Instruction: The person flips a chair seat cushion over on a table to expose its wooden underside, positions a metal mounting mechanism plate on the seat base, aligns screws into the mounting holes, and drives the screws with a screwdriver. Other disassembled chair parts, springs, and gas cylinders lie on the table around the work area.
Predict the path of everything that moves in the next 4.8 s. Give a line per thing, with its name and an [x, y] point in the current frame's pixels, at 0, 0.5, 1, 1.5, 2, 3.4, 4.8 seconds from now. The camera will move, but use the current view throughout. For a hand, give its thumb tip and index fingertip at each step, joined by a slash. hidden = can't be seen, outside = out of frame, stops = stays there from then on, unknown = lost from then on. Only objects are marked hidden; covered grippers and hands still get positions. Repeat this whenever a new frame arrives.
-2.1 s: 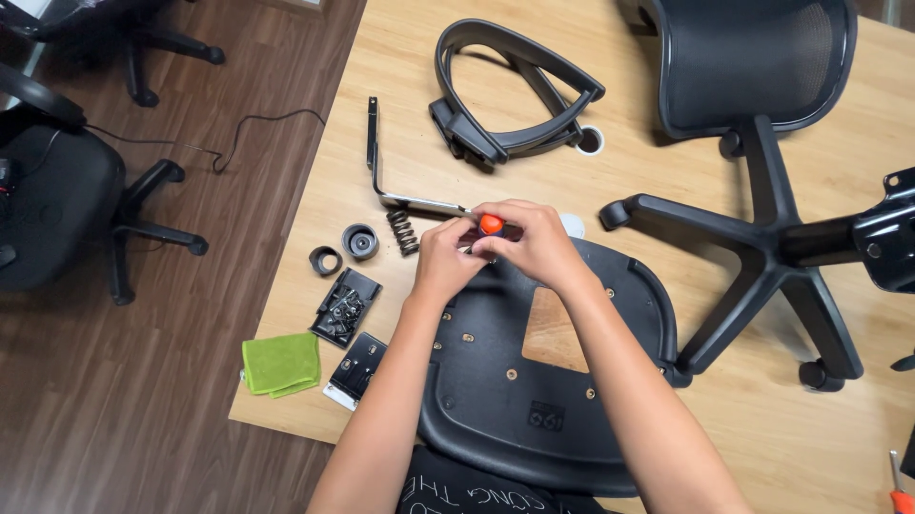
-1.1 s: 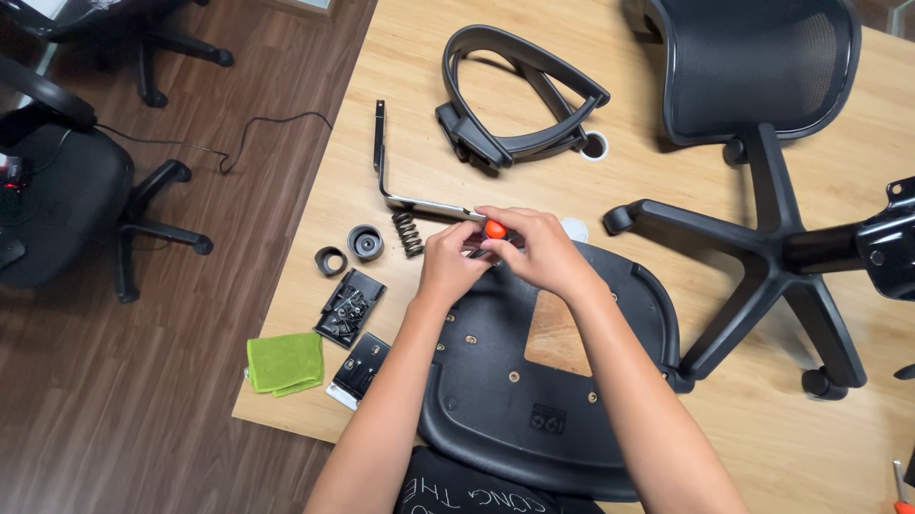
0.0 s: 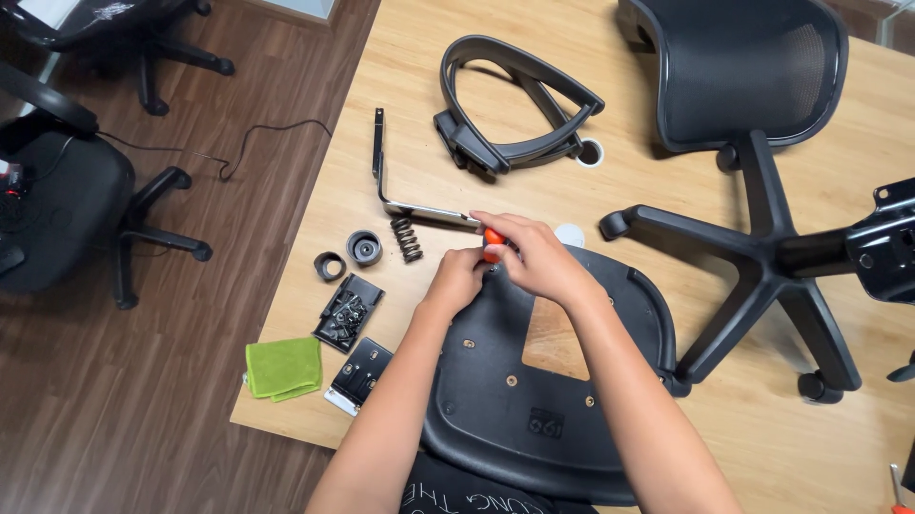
orange and blue screwdriver: [492, 243] [492, 242] [490, 242] [489, 248] [483, 248] [310, 251] [610, 259]
left hand: [489, 263]/[493, 253] [490, 262]/[493, 255] [487, 263]/[489, 258] [491, 265]/[488, 263] [476, 268]/[482, 265] [340, 310]/[338, 305] [526, 262]/[528, 264]
right hand: [498, 248]/[472, 208] [497, 248]/[471, 207] [490, 251]/[470, 218] [493, 264]/[476, 236] [467, 261]/[488, 234] [293, 255]/[323, 238] [623, 248]/[626, 219]

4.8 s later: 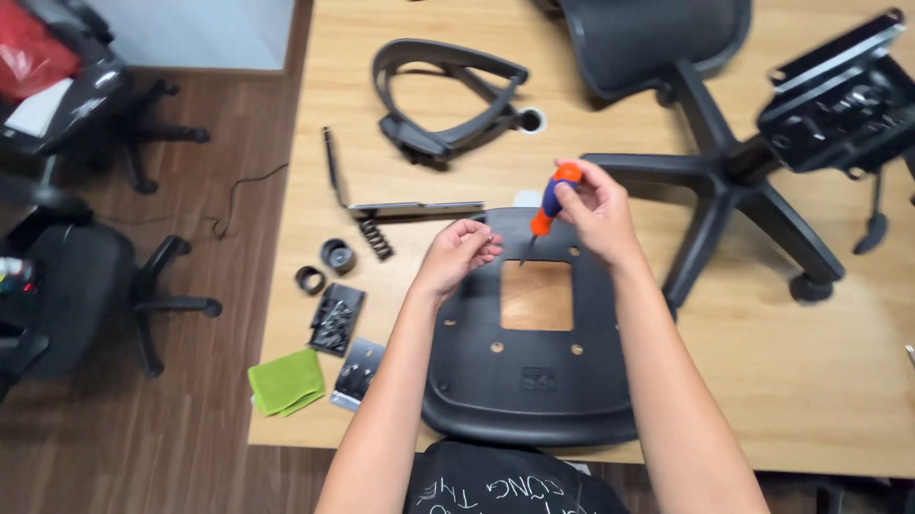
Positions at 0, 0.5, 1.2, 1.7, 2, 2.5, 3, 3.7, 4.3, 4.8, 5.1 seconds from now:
orange and blue screwdriver: [550, 203] [692, 179] [664, 190] [657, 197] [657, 197] [653, 201] [654, 205] [680, 203] [683, 216] stops
small silver screw: [490, 237] [604, 229] [657, 214] [666, 220] hidden hidden hidden hidden [660, 235] stops
left hand: [485, 229]/[488, 232] [577, 240]/[575, 227] [609, 240]/[611, 229] [615, 249]/[615, 234] [622, 252]/[622, 236] [631, 255]/[622, 245] [625, 254]/[621, 250] [628, 259]/[629, 250] [621, 249]/[615, 232] stops
right hand: [557, 189]/[556, 163] [696, 170]/[706, 152] [662, 187]/[667, 172] [653, 196]/[656, 180] [651, 197]/[655, 180] [646, 202]/[651, 185] [646, 206]/[652, 188] [672, 204]/[682, 186] [676, 219]/[687, 198] stops

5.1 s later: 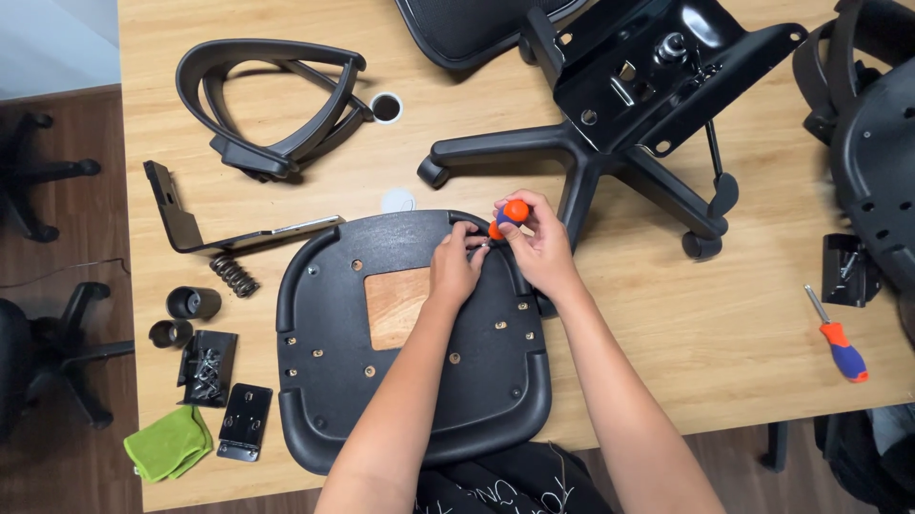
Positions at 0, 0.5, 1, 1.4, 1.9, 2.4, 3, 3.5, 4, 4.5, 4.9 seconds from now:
left hand: [485, 248]/[474, 229] [484, 247]/[473, 230] [460, 230]/[449, 218] [427, 201]/[428, 172] [502, 237]/[490, 209] [504, 234]/[496, 211] [502, 228]/[491, 201] [504, 223]/[489, 208] [506, 232]/[499, 196] [504, 227]/[498, 199] [506, 225]/[487, 204]
right hand: [500, 222]/[508, 199] [500, 223]/[508, 199] [491, 225]/[496, 199] [488, 224]/[495, 196] [480, 221]/[511, 201] [496, 218]/[497, 190] [489, 222]/[484, 184] [477, 212]/[519, 202] [490, 218]/[501, 190] [500, 219]/[485, 189] [480, 215]/[518, 206]

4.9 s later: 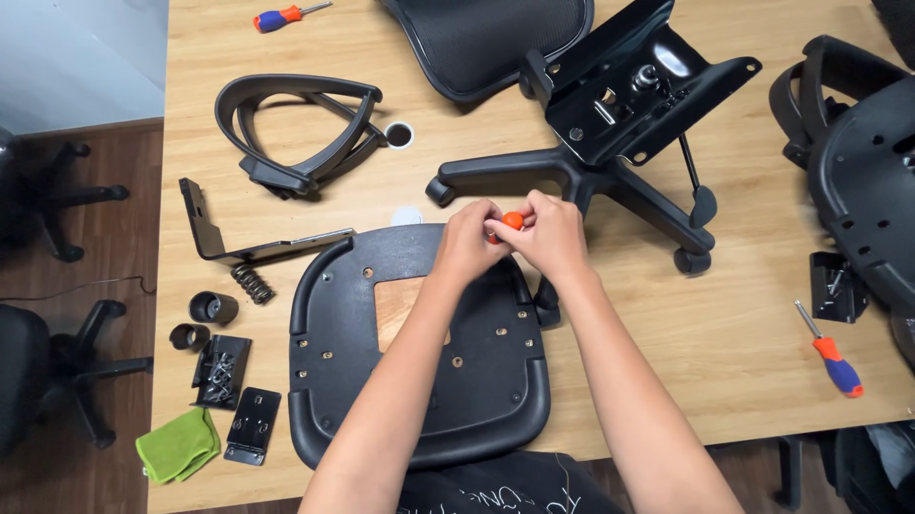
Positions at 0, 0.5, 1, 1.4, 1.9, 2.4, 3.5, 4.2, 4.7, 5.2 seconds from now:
left hand: [513, 239]/[495, 219] [508, 244]/[509, 219] [509, 234]/[501, 201] [525, 248]/[502, 214] [501, 240]/[501, 193] [509, 231]/[499, 211] [511, 239]/[505, 201] [512, 237]/[505, 204] [512, 236]/[491, 219] [510, 237]/[498, 207]
right hand: [489, 228]/[524, 220] [505, 233]/[504, 210] [496, 231]/[514, 204] [497, 230]/[509, 207] [515, 228]/[503, 201] [501, 225]/[522, 208] [511, 224]/[502, 201] [510, 224]/[499, 197] [496, 224]/[508, 204] [506, 225]/[496, 197]

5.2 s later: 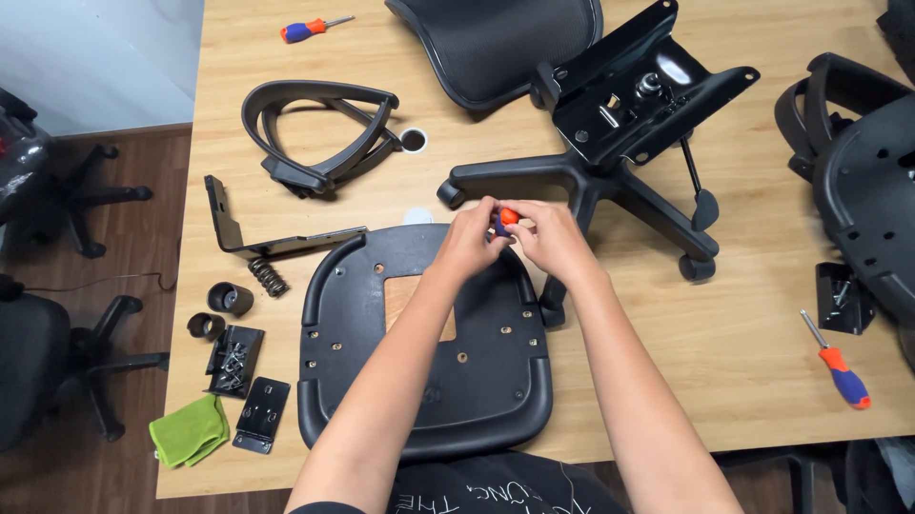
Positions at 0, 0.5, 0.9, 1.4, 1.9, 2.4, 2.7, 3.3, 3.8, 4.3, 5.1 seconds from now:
orange and blue screwdriver: [505, 220] [506, 222] [510, 226] [512, 225] [507, 221] [508, 216] [514, 219] [502, 240] stops
left hand: [512, 239]/[501, 209] [510, 241]/[497, 227] [514, 242]/[505, 223] [509, 239]/[507, 220] [512, 241]/[498, 221] [516, 235]/[512, 218] [509, 242]/[514, 218] [507, 261]/[506, 225] [476, 245]/[464, 219] [485, 236]/[468, 223] [492, 236]/[475, 222]
right hand: [509, 226]/[500, 198] [497, 226]/[513, 208] [510, 235]/[502, 212] [499, 229]/[524, 216] [510, 229]/[507, 204] [508, 228]/[509, 192] [504, 229]/[514, 206] [517, 236]/[501, 222] [519, 237]/[521, 234] [528, 234]/[528, 236] [519, 243]/[522, 244]

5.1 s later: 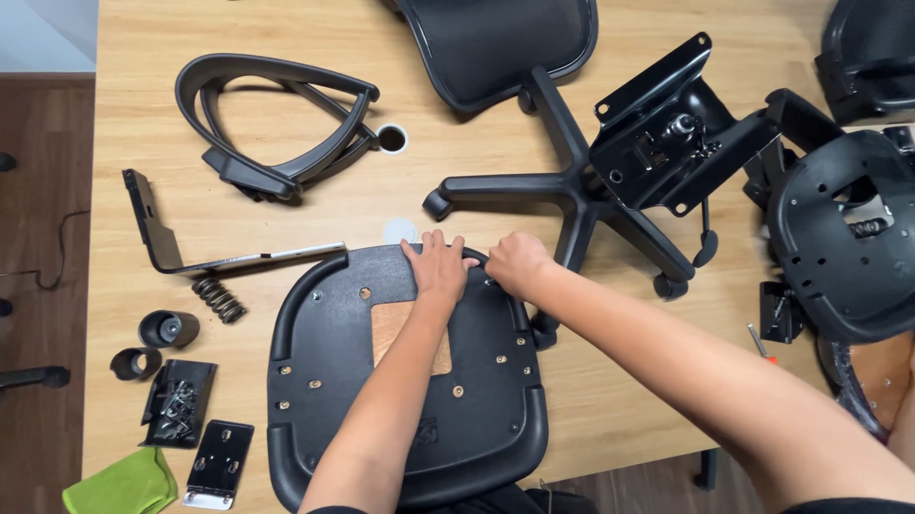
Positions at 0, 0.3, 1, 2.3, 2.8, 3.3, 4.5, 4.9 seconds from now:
orange and blue screwdriver: [501, 277] [500, 278] [367, 259] [290, 296] [288, 295] [287, 293] [291, 283] [287, 285]
left hand: [477, 260]/[457, 243] [478, 262]/[458, 243] [347, 282]/[314, 260] [311, 298]/[301, 295] [313, 296]/[303, 295] [316, 298]/[308, 289] [312, 298]/[306, 288] [311, 299]/[298, 283]
right hand: [512, 275]/[515, 277] [525, 286]/[520, 271] [387, 267]/[397, 255] [302, 285]/[306, 285] [290, 290]/[297, 288] [296, 295]/[299, 283] [303, 272]/[303, 271] [303, 278]/[287, 265]

